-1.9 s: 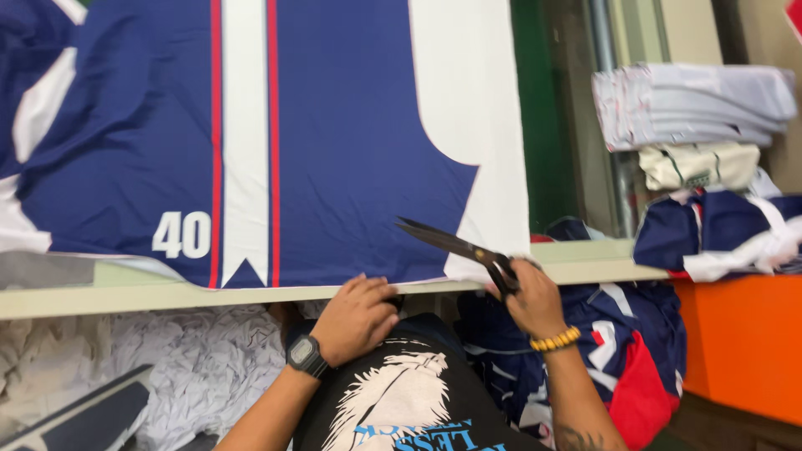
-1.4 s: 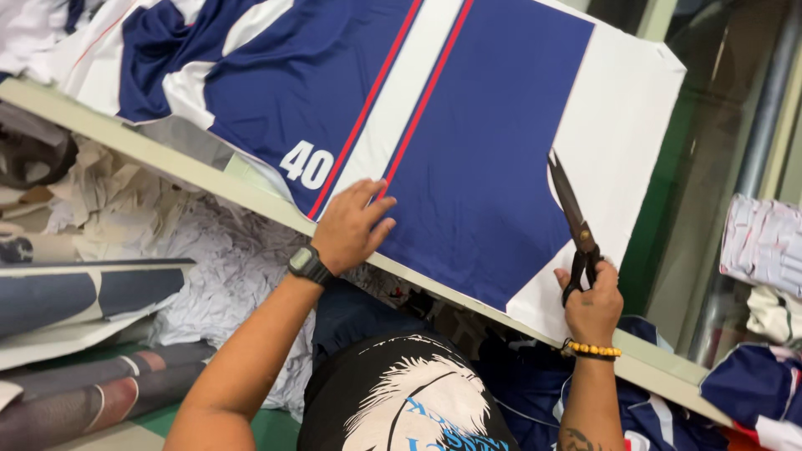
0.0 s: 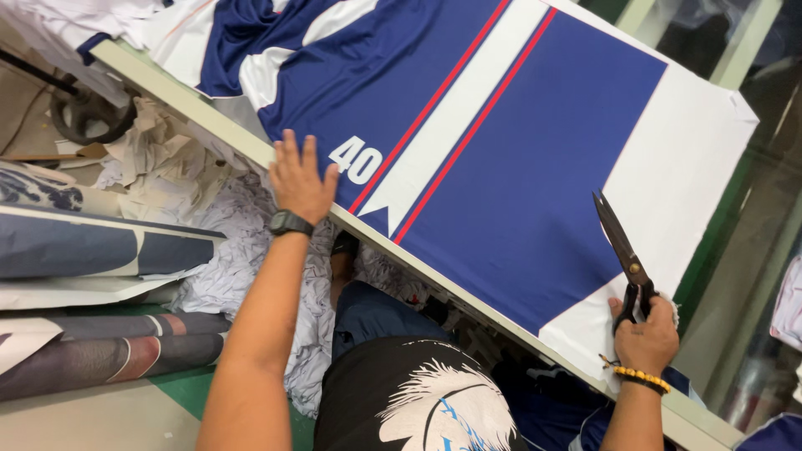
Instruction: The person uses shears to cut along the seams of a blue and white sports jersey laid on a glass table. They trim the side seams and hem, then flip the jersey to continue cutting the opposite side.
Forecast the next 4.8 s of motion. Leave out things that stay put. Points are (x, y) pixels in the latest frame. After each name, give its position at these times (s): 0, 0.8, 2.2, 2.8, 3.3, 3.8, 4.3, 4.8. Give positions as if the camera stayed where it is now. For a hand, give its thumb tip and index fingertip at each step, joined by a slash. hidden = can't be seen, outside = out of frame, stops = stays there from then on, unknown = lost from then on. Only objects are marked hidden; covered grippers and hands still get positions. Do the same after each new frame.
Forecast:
large black tailor's shears: (629, 261) (756, 295) (554, 434) (533, 438) (539, 425) (527, 387) (533, 422) (525, 408)
blue and white jersey fabric with number 40: (466, 138) (491, 132) (564, 161) (564, 161) (564, 161) (506, 172) (493, 165) (468, 150)
left hand: (340, 157)/(309, 124) (388, 162)/(374, 132) (474, 375)/(478, 375) (528, 325)/(534, 317) (521, 307)/(523, 295) (530, 319)/(535, 305) (571, 329)/(579, 320) (590, 441)/(626, 389)
right hand: (611, 299)/(646, 303) (683, 307)/(706, 306) outside/(497, 445) outside outside (510, 434)/(504, 434) outside outside

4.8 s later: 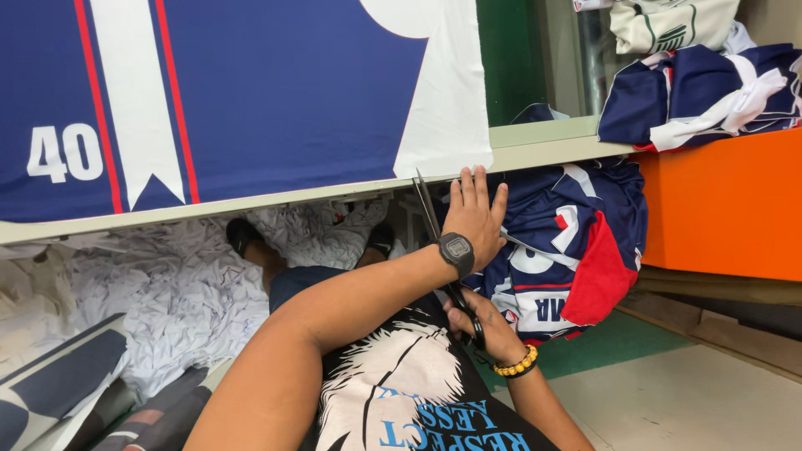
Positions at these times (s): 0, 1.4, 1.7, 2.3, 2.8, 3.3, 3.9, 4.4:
large black tailor's shears: (444, 257) (448, 243) (446, 240) (442, 238) (442, 237) (440, 234) stops
blue and white jersey fabric with number 40: (200, 69) (219, 96) (220, 90) (222, 85) (221, 86) (220, 84) (219, 81) (219, 77)
left hand: (501, 241)/(502, 181) (397, 186)/(390, 182) stops
right hand: (449, 312)/(447, 310) (457, 288)/(460, 291) (457, 287)/(458, 290) (454, 284)/(454, 287) (452, 281)/(453, 285) (449, 279)/(451, 284) (441, 280)/(446, 288) (440, 283)/(441, 286)

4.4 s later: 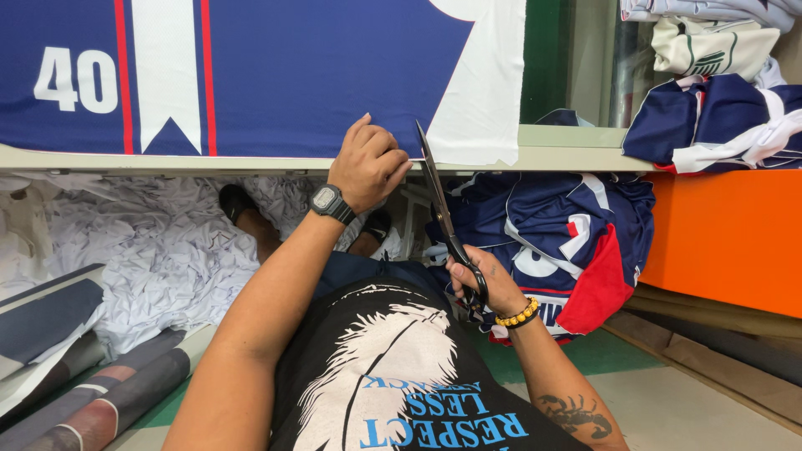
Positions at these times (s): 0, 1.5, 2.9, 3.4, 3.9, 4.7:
large black tailor's shears: (447, 223) (388, 239) (394, 235) (394, 233) (391, 234) (411, 202)
blue and white jersey fabric with number 40: (232, 44) outside outside outside stops
left hand: (409, 163)/(402, 159) (402, 183)/(402, 179) (411, 185)/(411, 182) (415, 175)/(415, 158) (399, 105)/(396, 66) (400, 105)/(395, 63)
right hand: (451, 267)/(450, 270) (371, 274)/(357, 278) (375, 265)/(361, 275) (372, 263)/(362, 277) (367, 263)/(359, 277) (387, 234)/(375, 248)

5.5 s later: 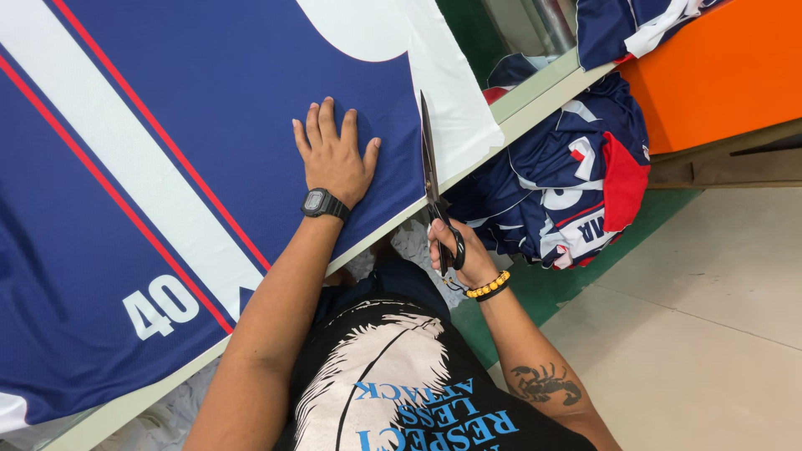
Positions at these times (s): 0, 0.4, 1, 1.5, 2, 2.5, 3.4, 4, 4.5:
large black tailor's shears: (432, 188) (432, 183) (430, 163) (430, 156) (431, 154) (428, 135) (426, 128) (425, 108) (446, 140)
left hand: (376, 140)/(351, 109) (377, 140)/(351, 108) (378, 138)/(351, 106) (380, 139)/(352, 106) (382, 135)/(355, 103) (381, 136)/(354, 103) (381, 135)/(353, 103) (382, 133)/(354, 100) (385, 127)/(357, 92)
right hand: (438, 221)/(431, 240) (434, 216)/(429, 234) (438, 191)/(432, 214) (438, 184)/(431, 206) (435, 182)/(433, 205) (434, 153)/(428, 182) (426, 146)/(425, 174) (429, 122)/(423, 157) (459, 159)/(448, 190)

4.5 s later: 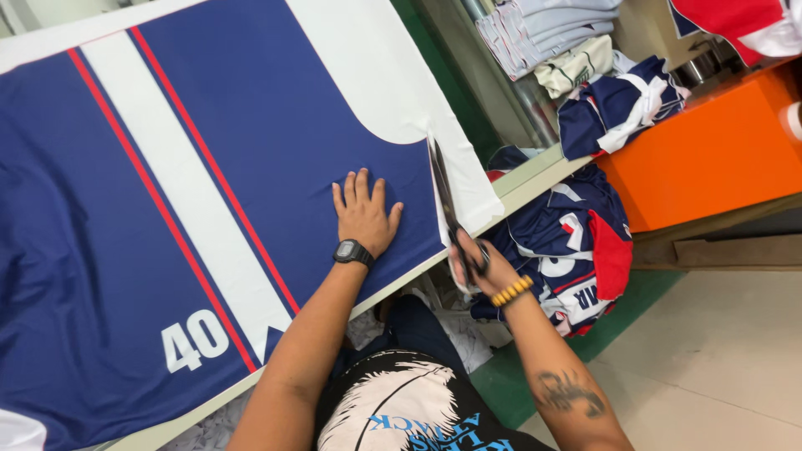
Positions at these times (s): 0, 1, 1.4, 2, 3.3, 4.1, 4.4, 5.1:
large black tailor's shears: (450, 215) (434, 167) (416, 203) (463, 218) (417, 249) (415, 248) (416, 250) (417, 257)
blue and white jersey fabric with number 40: (226, 182) (222, 205) (209, 235) (263, 273) (246, 290) stops
left hand: (401, 204)/(381, 177) (285, 275)/(210, 263) (298, 288)/(250, 273) (401, 304)/(371, 296) (370, 290)/(345, 282) unknown
right hand: (460, 230)/(451, 255) (446, 209)/(450, 183) (438, 245)/(437, 215) (504, 257)/(490, 239) (455, 258)/(460, 255) (450, 255)/(458, 251) (452, 258)/(459, 256) (452, 267)/(461, 269)

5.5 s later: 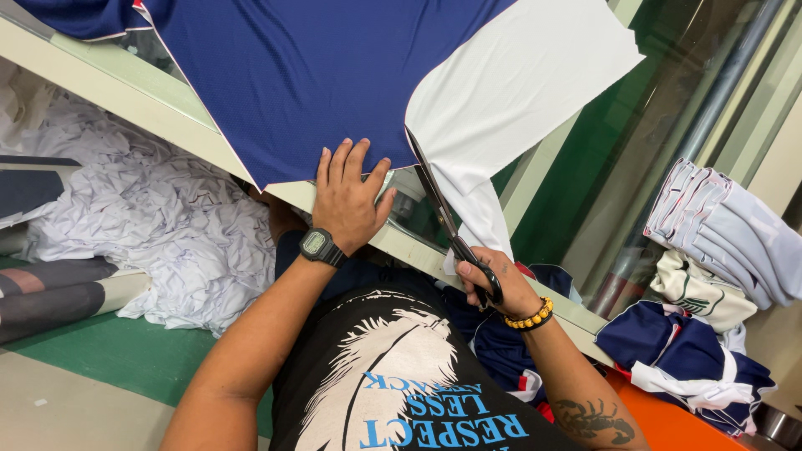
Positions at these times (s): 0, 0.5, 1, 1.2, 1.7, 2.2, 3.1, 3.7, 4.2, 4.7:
large black tailor's shears: (447, 222) (441, 227) (437, 230) (439, 229) (438, 228) (430, 229) (420, 201) (413, 206) (403, 202) (384, 194)
blue and white jersey fabric with number 40: (320, 44) (320, 44) (315, 32) (321, 34) (320, 35) (320, 25) outside outside outside outside
left hand: (391, 190)/(386, 159) (391, 193)/(385, 162) (406, 176)/(399, 159) (403, 174)/(395, 154) (407, 174)/(400, 155) (408, 166)/(403, 165) (400, 154)/(395, 153) (398, 153)/(392, 153) (394, 136)/(387, 133) (381, 117)/(373, 113)
right hand: (459, 263)/(463, 276) (451, 268)/(457, 285) (444, 274)/(450, 293) (447, 274)/(451, 291) (445, 272)/(450, 288) (431, 273)/(434, 291) (419, 240)/(413, 258) (407, 244)/(407, 267) (391, 242)/(390, 263) (363, 231)/(359, 249)

